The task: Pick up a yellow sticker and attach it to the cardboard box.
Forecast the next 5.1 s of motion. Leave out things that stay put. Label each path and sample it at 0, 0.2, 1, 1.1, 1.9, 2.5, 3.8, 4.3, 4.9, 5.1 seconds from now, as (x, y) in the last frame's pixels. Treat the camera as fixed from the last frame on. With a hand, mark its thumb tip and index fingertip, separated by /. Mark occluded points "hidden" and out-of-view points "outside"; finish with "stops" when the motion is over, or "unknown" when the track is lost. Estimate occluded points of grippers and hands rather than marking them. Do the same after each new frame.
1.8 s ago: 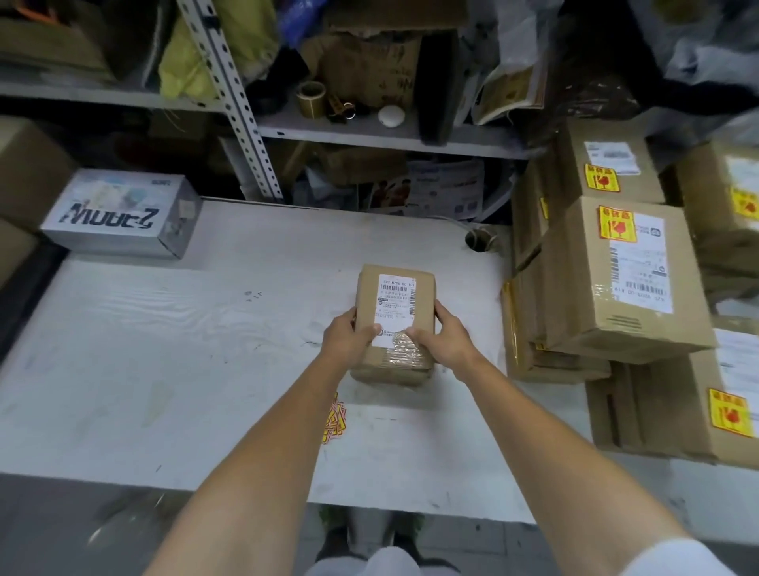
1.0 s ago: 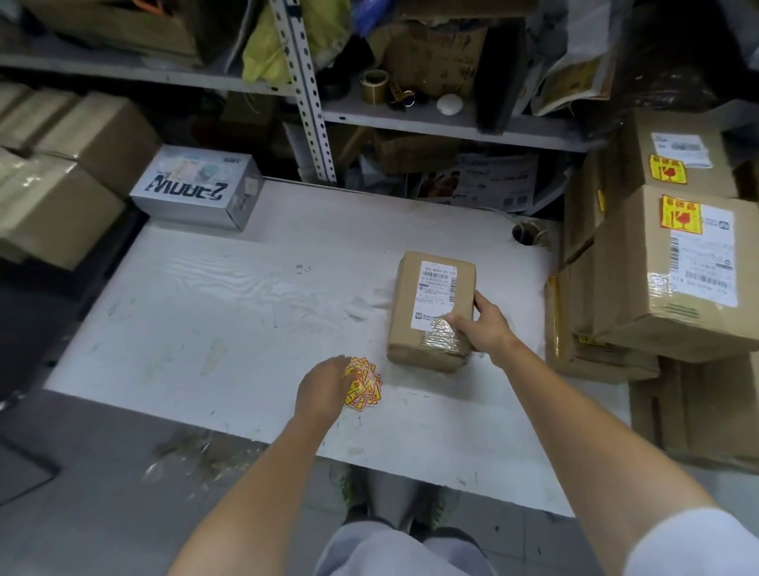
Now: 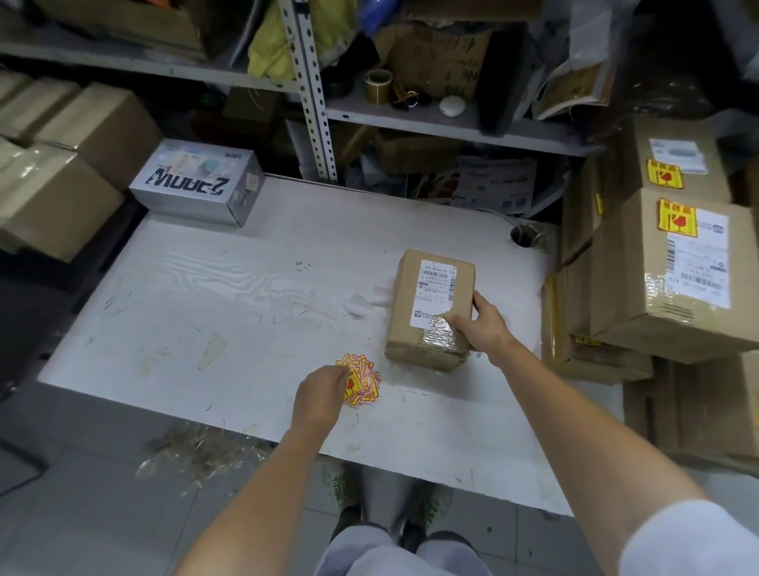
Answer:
small cardboard box with shipping label: (431, 308) (431, 308) (441, 320) stops
yellow fragile sticker: (352, 385) (352, 342) (447, 268) (446, 271) (457, 273) (463, 294) (446, 272) (444, 285) (438, 286) (436, 286)
left hand: (342, 371)/(344, 365) (335, 341)/(349, 336) (429, 276)/(445, 269) (431, 277)/(445, 271) (437, 270)/(444, 264) (442, 282)/(447, 284) (448, 277)/(450, 284) (442, 278)/(449, 289) (436, 284)/(439, 295) (430, 289)/(435, 296)
right hand: (445, 314)/(457, 293) (447, 314)/(455, 294) (462, 280)/(458, 281) (466, 280)/(465, 280) (475, 278)/(472, 281) (473, 281)/(468, 275) (453, 278)/(447, 280) (449, 281)/(444, 290) (446, 287)/(436, 295) (443, 286)/(434, 295)

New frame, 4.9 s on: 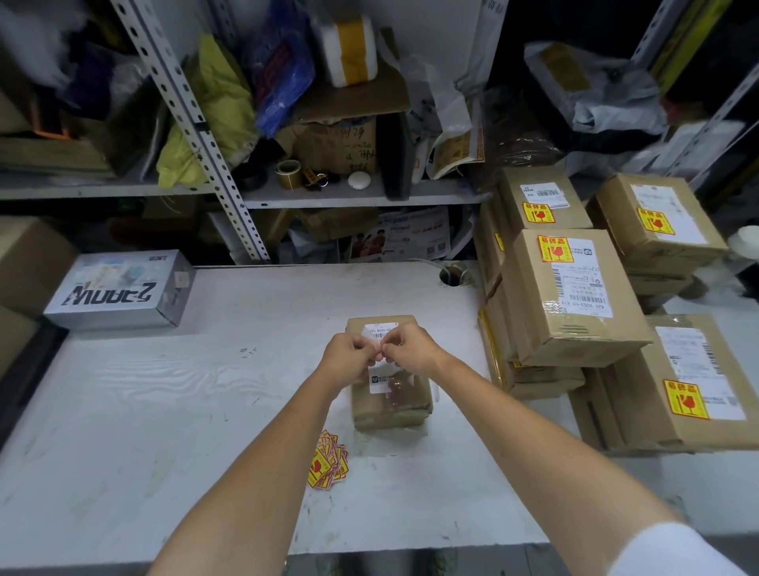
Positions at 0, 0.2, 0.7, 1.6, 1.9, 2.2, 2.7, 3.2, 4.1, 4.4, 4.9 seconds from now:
yellow fragile sticker: (378, 348) (376, 348) (368, 339) (379, 343) (381, 341) (376, 343) (379, 347) (357, 349) (365, 375) stops
left hand: (376, 346)/(381, 356) (372, 352)/(378, 358) (368, 347)/(369, 351) (365, 349)/(365, 347) (364, 345)/(370, 345) (362, 349)/(367, 346) (371, 354)/(380, 355) (350, 356)/(341, 347) (364, 376)/(351, 392) (378, 367)/(355, 362) (364, 371)/(349, 358)
right hand: (386, 346)/(379, 356) (382, 347)/(377, 357) (375, 343)/(370, 347) (380, 341)/(380, 331) (381, 339)/(381, 330) (389, 328)/(380, 332) (383, 340)/(379, 340) (423, 341)/(437, 324) (404, 358)/(413, 348) (404, 357)/(416, 344) (405, 356)/(414, 340)

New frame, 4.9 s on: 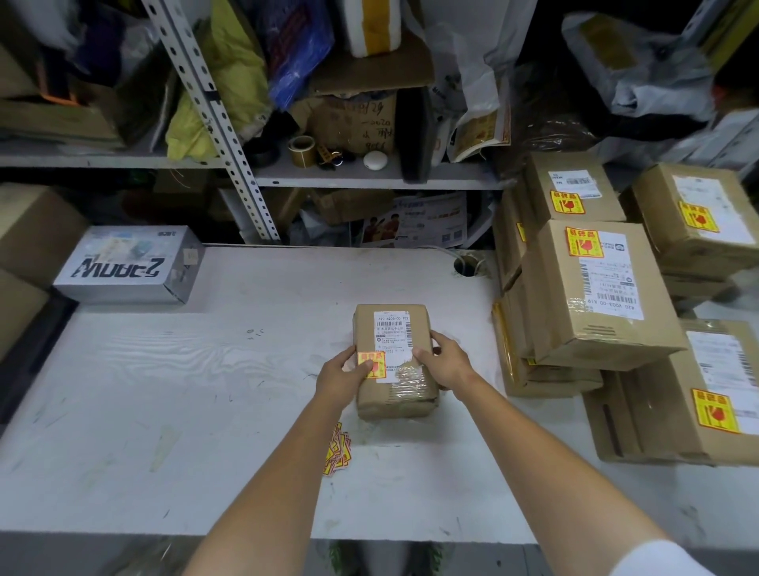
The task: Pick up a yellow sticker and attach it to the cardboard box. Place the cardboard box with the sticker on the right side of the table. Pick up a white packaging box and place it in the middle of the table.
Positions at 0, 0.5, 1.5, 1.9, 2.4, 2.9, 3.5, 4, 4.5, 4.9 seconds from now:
small cardboard box with shipping label: (395, 359) (388, 357) (529, 477) (569, 459) (566, 451) (573, 442) stops
yellow fragile sticker: (372, 365) (361, 363) (500, 479) (550, 470) (550, 463) (558, 460) stops
left hand: (371, 361)/(357, 346) (366, 365)/(348, 344) (508, 488)/(499, 450) (564, 481)/(553, 454) (571, 476)/(545, 445) (445, 439)/(440, 411) (202, 345)/(201, 330) (65, 302)/(67, 292) (79, 264)/(66, 251) (87, 267)/(75, 264)
right hand: (415, 348)/(425, 331) (403, 353)/(413, 329) (556, 503)/(571, 461) (602, 484)/(611, 446) (598, 477)/(608, 441) (565, 446)/(562, 427) (322, 317)/(333, 297) (180, 289)/(194, 277) (155, 257)/(173, 246) (153, 259)/(174, 246)

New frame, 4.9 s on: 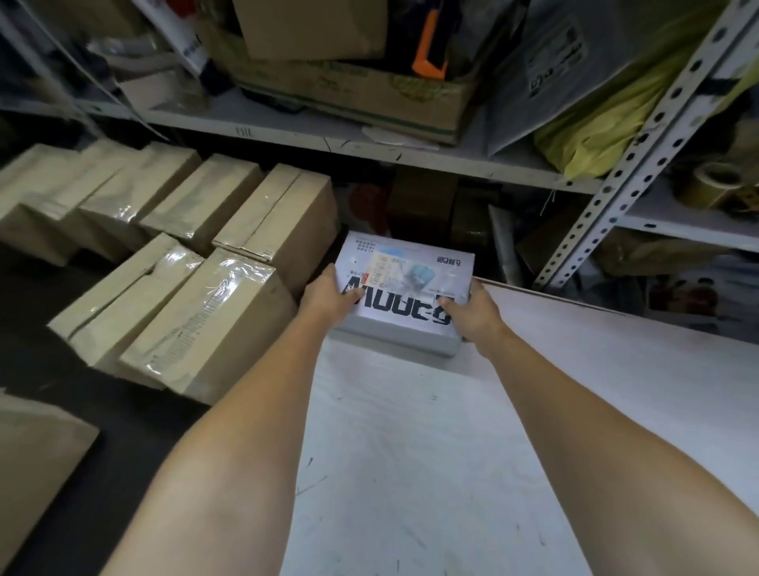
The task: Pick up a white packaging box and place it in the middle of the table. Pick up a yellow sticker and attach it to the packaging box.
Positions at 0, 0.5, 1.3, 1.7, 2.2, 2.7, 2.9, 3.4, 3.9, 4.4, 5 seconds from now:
white printed packaging box: (401, 291) (462, 319) outside (738, 516) (737, 512) (744, 515) (745, 516) (756, 524) outside outside outside
left hand: (360, 290)/(340, 280) (421, 326)/(407, 312) outside outside/(731, 525) outside/(722, 516) outside outside outside outside outside outside
right hand: (440, 297)/(457, 281) (540, 342)/(555, 307) outside outside outside outside outside outside outside outside outside

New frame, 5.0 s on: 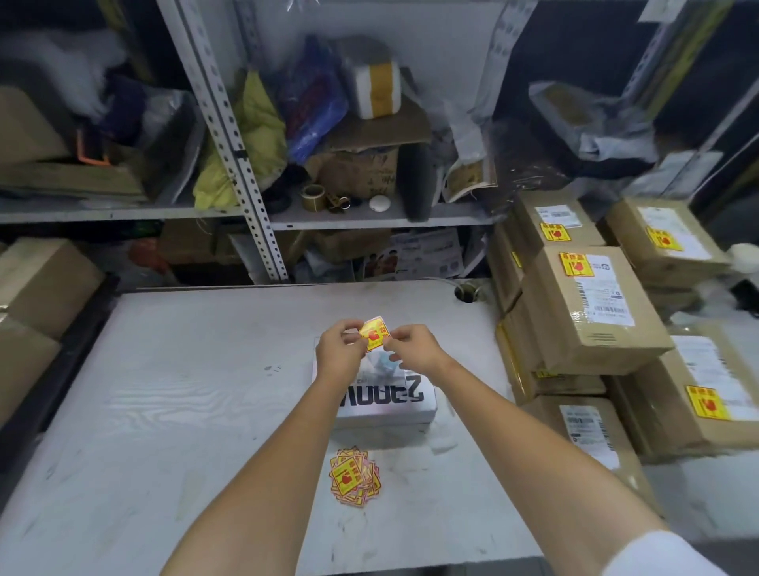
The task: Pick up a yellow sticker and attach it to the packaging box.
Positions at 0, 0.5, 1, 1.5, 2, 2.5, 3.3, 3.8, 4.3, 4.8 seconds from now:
yellow fragile sticker: (374, 334) (391, 337) (395, 345) (395, 353) (399, 353) (398, 353) (399, 351) (405, 355) (369, 362) (342, 386)
left hand: (362, 344)/(365, 326) (371, 338)/(370, 326) (371, 337)/(377, 336) (375, 348)/(380, 348) (382, 353)/(386, 354) (382, 351)/(385, 352) (381, 340)/(388, 345) (399, 349)/(400, 347) (358, 355)/(359, 354) (331, 381)/(334, 373)
right hand: (387, 341)/(385, 340) (403, 334)/(397, 328) (404, 338)/(396, 335) (403, 343)/(397, 341) (404, 344)/(399, 343) (406, 344)/(398, 343) (408, 345)/(403, 342) (407, 354)/(403, 352) (460, 359)/(455, 360) (416, 384)/(427, 379)

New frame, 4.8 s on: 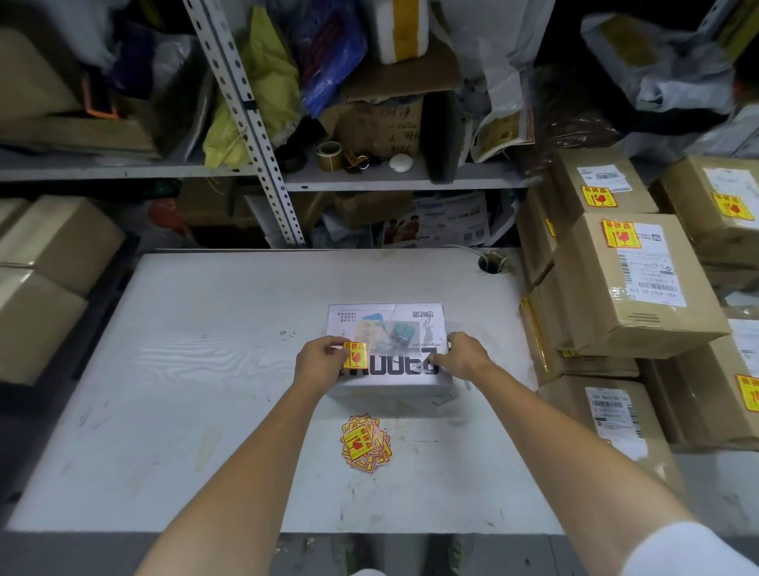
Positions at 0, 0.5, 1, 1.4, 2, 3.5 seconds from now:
white printed packaging box: (388, 344) (383, 346) (384, 344) (384, 343) (383, 343) (433, 248)
yellow fragile sticker: (355, 355) (342, 358) (341, 359) (341, 359) (342, 358) (391, 272)
left hand: (344, 349)/(347, 342) (331, 357)/(331, 346) (337, 360)/(330, 347) (344, 357)/(320, 342) (349, 345)/(330, 341) (394, 269)/(381, 262)
right hand: (431, 357)/(443, 352) (428, 359)/(440, 347) (429, 359)/(439, 348) (428, 359)/(439, 347) (429, 357)/(438, 343) (464, 269)/(470, 260)

